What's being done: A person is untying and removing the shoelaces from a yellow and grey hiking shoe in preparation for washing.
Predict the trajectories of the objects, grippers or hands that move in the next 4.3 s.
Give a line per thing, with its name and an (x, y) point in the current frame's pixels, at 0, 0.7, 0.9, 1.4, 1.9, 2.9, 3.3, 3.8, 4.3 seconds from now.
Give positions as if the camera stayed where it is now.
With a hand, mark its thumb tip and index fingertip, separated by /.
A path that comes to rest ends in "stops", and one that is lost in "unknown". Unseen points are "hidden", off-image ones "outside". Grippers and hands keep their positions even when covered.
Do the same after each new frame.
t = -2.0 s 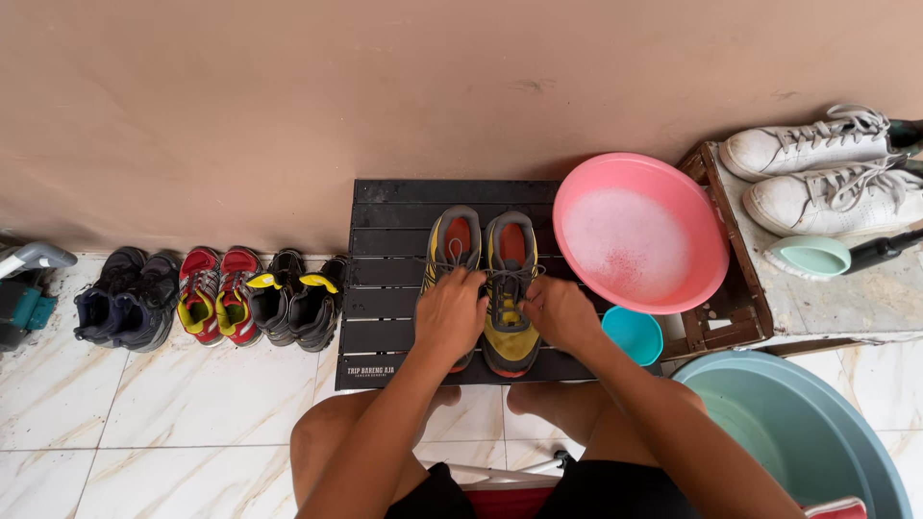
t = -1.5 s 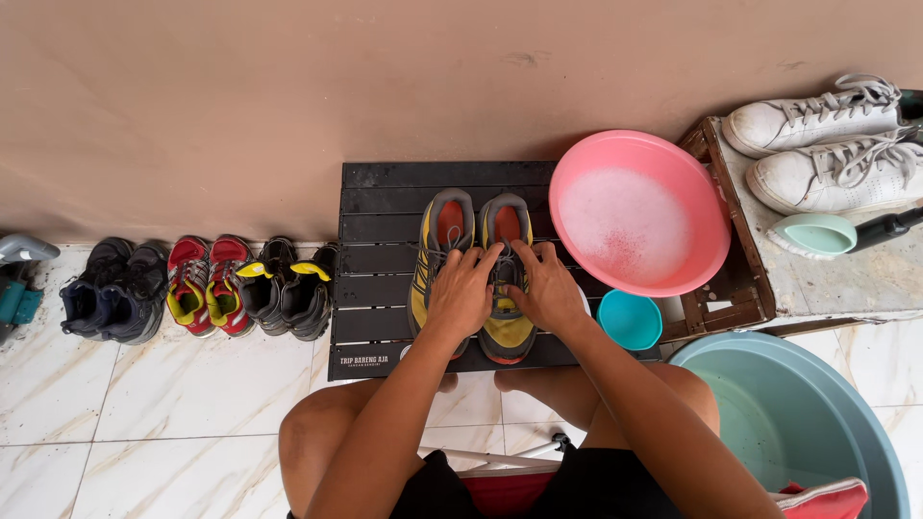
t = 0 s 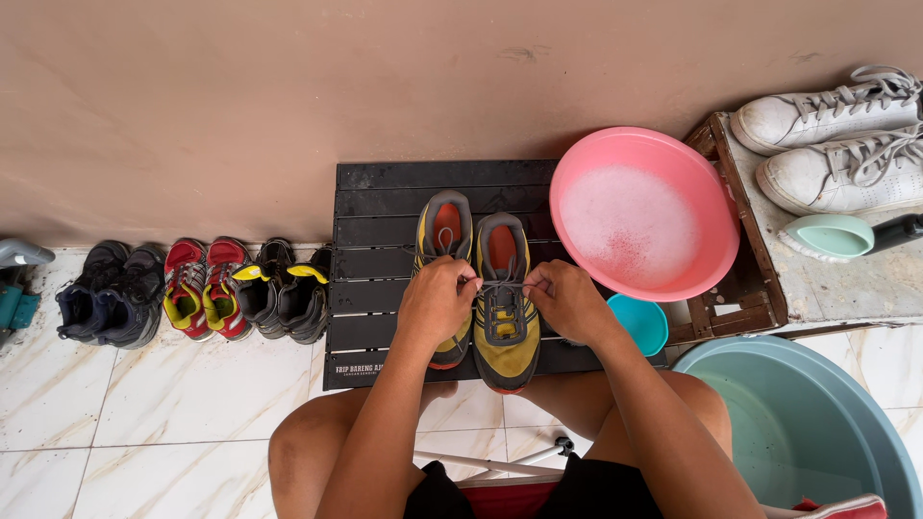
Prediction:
left hand: (474, 284)/(472, 286) (402, 248)/(400, 255) (420, 266)/(423, 261) (491, 297)/(496, 288) (487, 299)/(481, 296) (445, 269)/(439, 281) (463, 284)/(457, 262) (484, 297)/(484, 283) (459, 294)/(467, 279)
right hand: (530, 290)/(527, 288) (588, 249)/(584, 248) (579, 245)/(568, 260) (529, 287)/(523, 266) (514, 297)/(517, 290) (571, 278)/(584, 284) (544, 277)/(540, 261) (522, 292)/(519, 279) (542, 286)/(538, 280)

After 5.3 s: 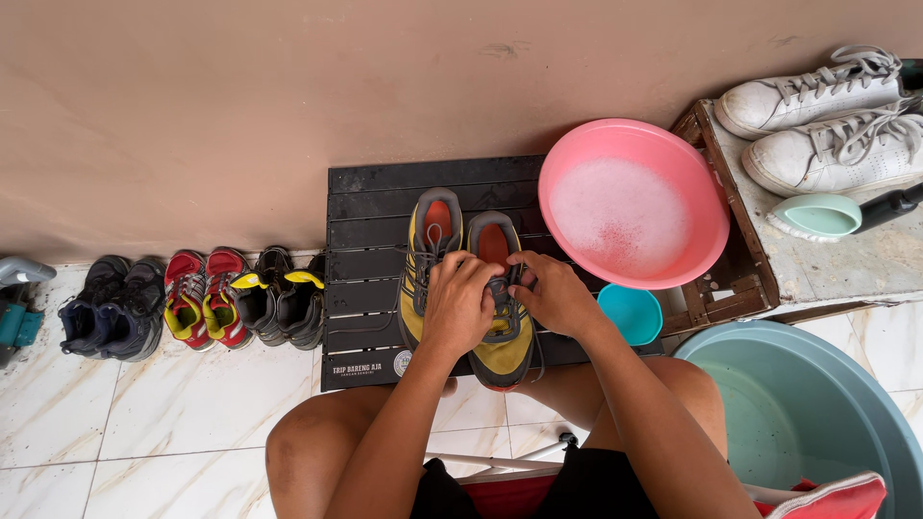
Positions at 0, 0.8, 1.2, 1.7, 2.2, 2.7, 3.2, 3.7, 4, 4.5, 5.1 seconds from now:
left hand: (486, 288)/(500, 271) (491, 285)/(497, 274) (491, 294)/(482, 298) (500, 293)/(491, 284) (489, 290)/(482, 298) (477, 276)/(485, 274) (467, 266)/(484, 285) (453, 250)/(480, 279) (458, 253)/(485, 272) (436, 243)/(483, 257) (394, 242)/(462, 240)
right hand: (515, 288)/(509, 259) (508, 285)/(503, 278) (517, 286)/(508, 276) (519, 283)/(506, 266) (526, 277)/(508, 264) (531, 275)/(507, 264) (531, 275)/(506, 266) (532, 273)/(507, 265) stops

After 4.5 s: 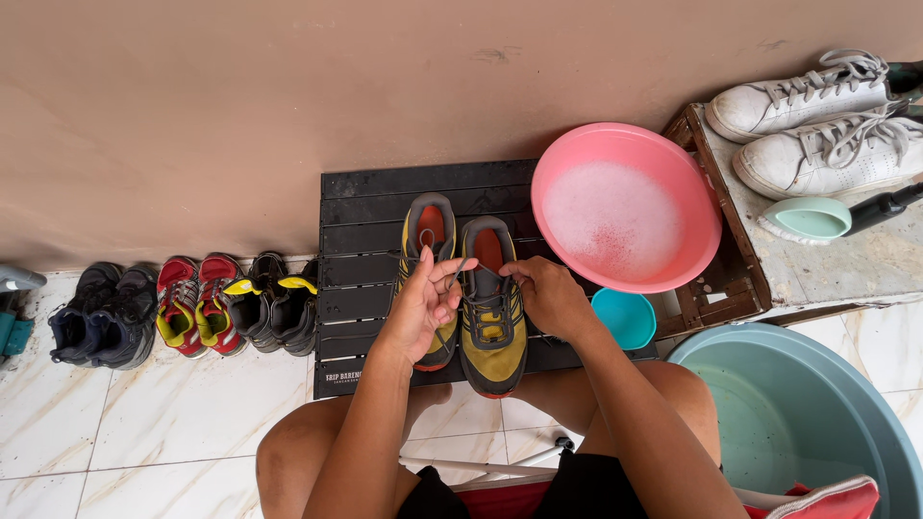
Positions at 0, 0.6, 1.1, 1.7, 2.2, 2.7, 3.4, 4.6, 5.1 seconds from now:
left hand: (426, 250)/(475, 263) (384, 248)/(454, 246) (373, 248)/(446, 240) (368, 251)/(432, 240) (359, 251)/(431, 229) (354, 254)/(421, 223) (367, 245)/(390, 230) (481, 326)/(477, 333) (463, 299)/(465, 287)
right hand: (528, 276)/(503, 266) (528, 278)/(505, 267) (528, 278)/(504, 267) (528, 279)/(504, 266) (525, 276)/(504, 265) (525, 277)/(504, 265) (516, 283)/(501, 270) (492, 320)/(481, 294) (559, 238)/(556, 235)

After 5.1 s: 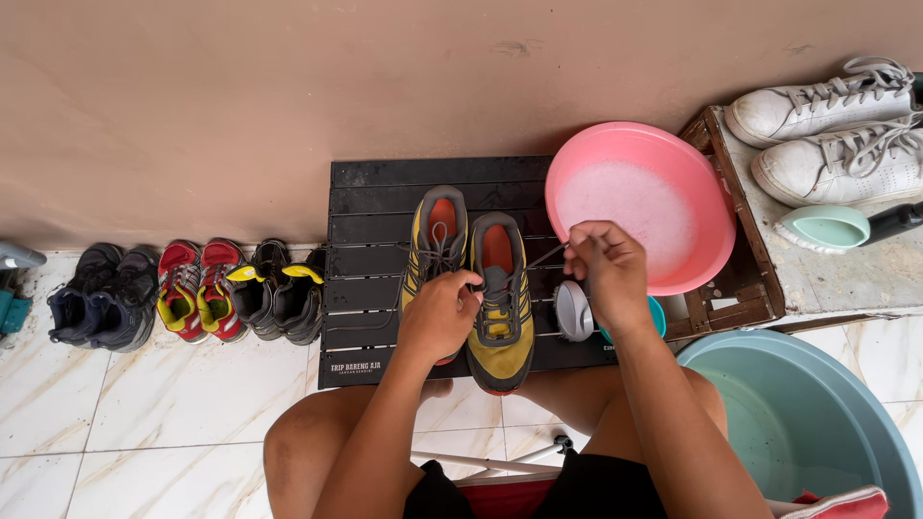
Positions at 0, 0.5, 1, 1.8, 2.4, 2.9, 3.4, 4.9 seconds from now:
left hand: (477, 293)/(478, 282) (498, 288)/(507, 287) (478, 295)/(481, 262) (483, 290)/(485, 265) (483, 291)/(484, 265) (483, 294)/(484, 262) stops
right hand: (576, 236)/(573, 232) (513, 284)/(502, 266) (510, 291)/(508, 279) (514, 280)/(510, 270) (521, 270)/(512, 254) (513, 282)/(509, 272) (520, 271)/(521, 268) (515, 269)/(520, 270)

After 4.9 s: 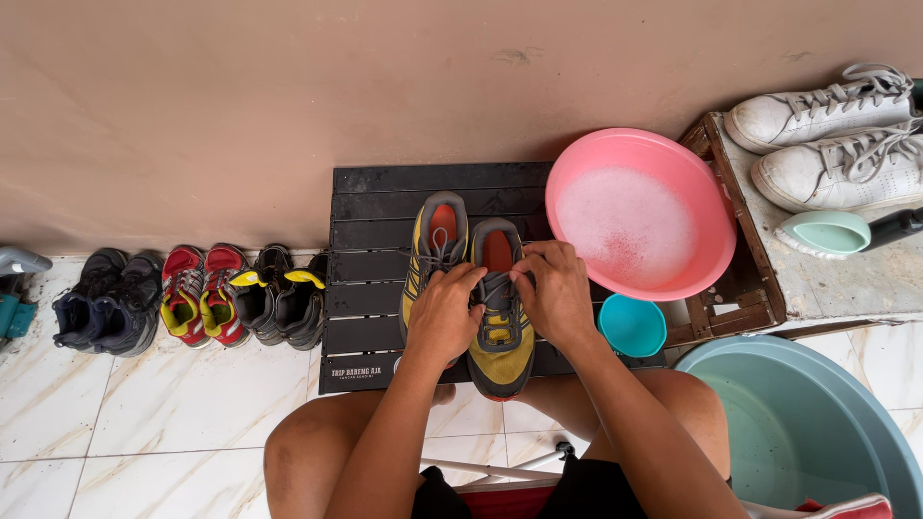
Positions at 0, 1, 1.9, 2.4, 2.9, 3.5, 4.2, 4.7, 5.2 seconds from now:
dark grey shoelace: (498, 294) (495, 297) (502, 295) (495, 305) (490, 308) stops
right hand: (514, 274)/(519, 275) (508, 285)/(512, 284) (545, 277)/(531, 266) (503, 317)/(496, 315) (491, 318)/(489, 317) (483, 322)/(495, 323) (492, 326)/(503, 328) (487, 316)/(493, 318) (481, 326)/(492, 322)

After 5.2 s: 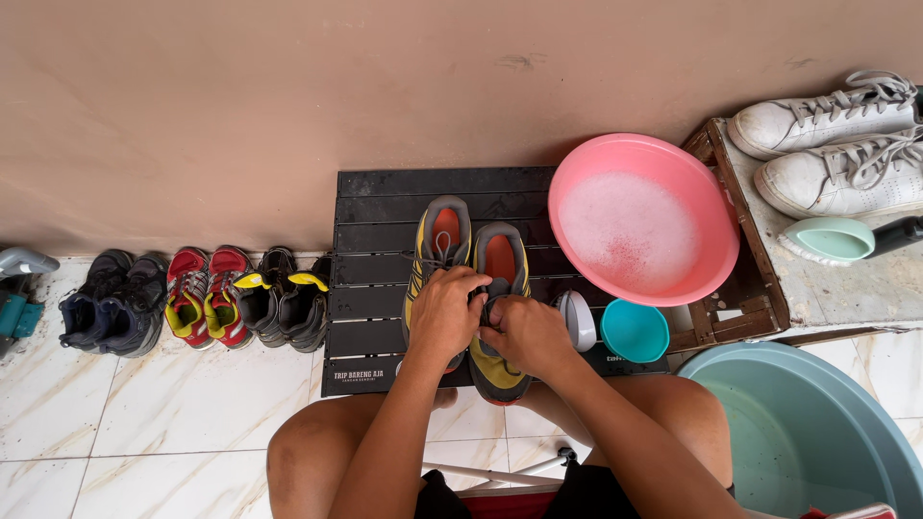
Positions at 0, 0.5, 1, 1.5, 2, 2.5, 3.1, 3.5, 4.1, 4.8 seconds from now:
dark grey shoelace: (489, 314) (493, 315) (494, 317) (488, 325) (487, 328) (497, 330) (499, 308) (511, 309) (510, 303) (513, 300)
left hand: (483, 295)/(487, 279) (482, 294)/(487, 279) (481, 295)/(488, 279) (483, 295)/(489, 279) (482, 295)/(487, 279) (481, 294)/(486, 279) (480, 297)/(487, 278) (499, 318)/(506, 309) (508, 322)/(506, 318) (515, 326)/(516, 314)
right hand: (485, 330)/(496, 326) (497, 347)/(506, 349) (503, 357)/(514, 363) (493, 324)/(501, 328) (486, 324)/(499, 326) (508, 377)/(519, 384) (528, 311)/(518, 304) (534, 314)/(532, 303) (530, 286)/(523, 239) (526, 314)/(531, 317)

